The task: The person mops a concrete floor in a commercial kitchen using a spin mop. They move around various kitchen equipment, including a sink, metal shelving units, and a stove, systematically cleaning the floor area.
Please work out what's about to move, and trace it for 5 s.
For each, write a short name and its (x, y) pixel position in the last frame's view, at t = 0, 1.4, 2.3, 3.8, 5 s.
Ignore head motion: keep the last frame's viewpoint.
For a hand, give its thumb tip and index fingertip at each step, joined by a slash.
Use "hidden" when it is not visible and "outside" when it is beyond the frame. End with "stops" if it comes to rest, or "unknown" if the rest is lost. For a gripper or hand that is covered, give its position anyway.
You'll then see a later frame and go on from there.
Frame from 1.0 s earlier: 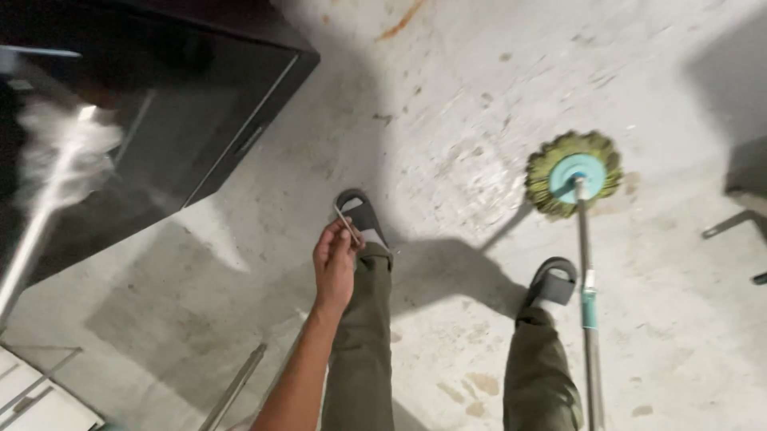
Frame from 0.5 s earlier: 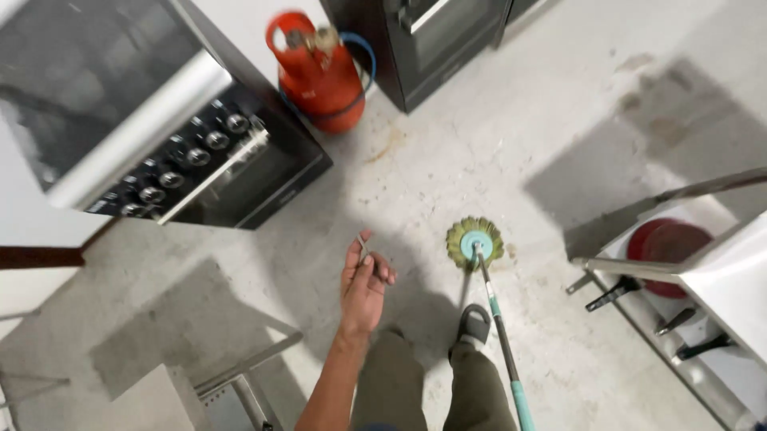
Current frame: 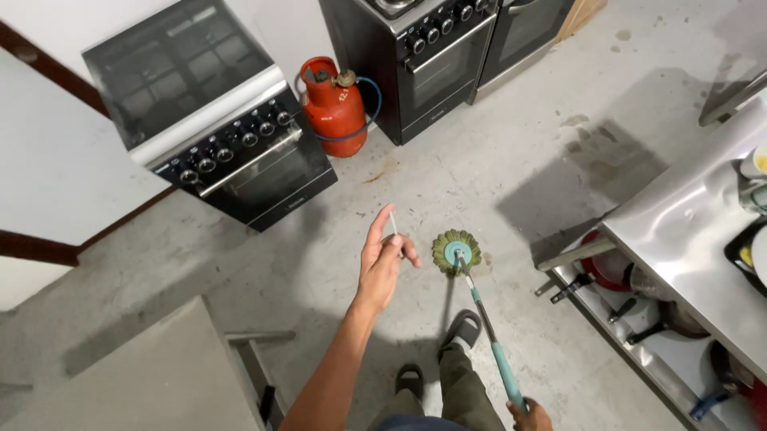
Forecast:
teal spin mop with green head: (477, 299) (554, 374) (559, 364) outside (443, 319)
left hand: (397, 238)/(389, 206) outside (510, 430)/outside outside (445, 399)/(456, 391)
right hand: (506, 399)/(521, 402) outside outside outside outside/(475, 417)

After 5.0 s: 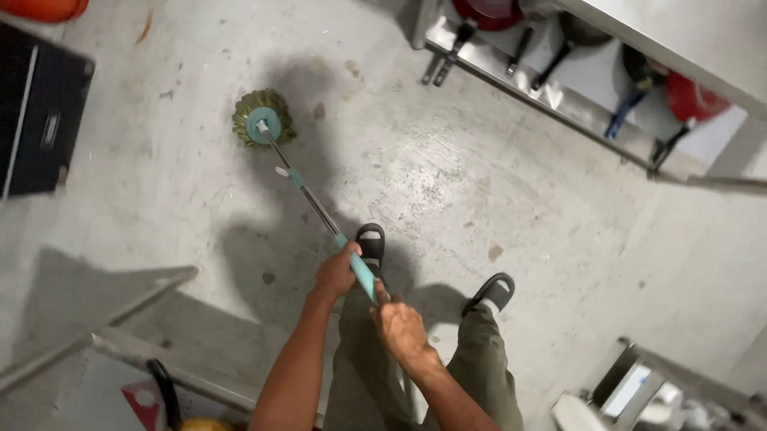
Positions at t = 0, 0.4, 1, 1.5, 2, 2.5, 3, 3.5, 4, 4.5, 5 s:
teal spin mop with green head: (303, 189) (428, 194) (377, 267) (350, 342) (513, 212) (399, 381) (475, 309) (555, 279) (466, 400) (612, 286) (529, 320)
left hand: (350, 268)/(358, 255) (488, 279)/(480, 275) (441, 327)/(446, 347) (423, 350)/(436, 366) (572, 295)/(567, 288) (486, 406)/(481, 393) (571, 363)/(564, 355) (632, 366)/(624, 375) (543, 422)/(544, 407) (699, 382)/(682, 396) (637, 418)/(631, 412)
right hand: (373, 308)/(379, 278) (502, 337)/(509, 308) (475, 380)/(473, 347) (479, 389)/(464, 363) (593, 345)/(597, 317) outside/(514, 405) (613, 414)/(607, 379) (651, 422)/(652, 387) outside/(586, 422) outside/(713, 413) outside/(667, 420)

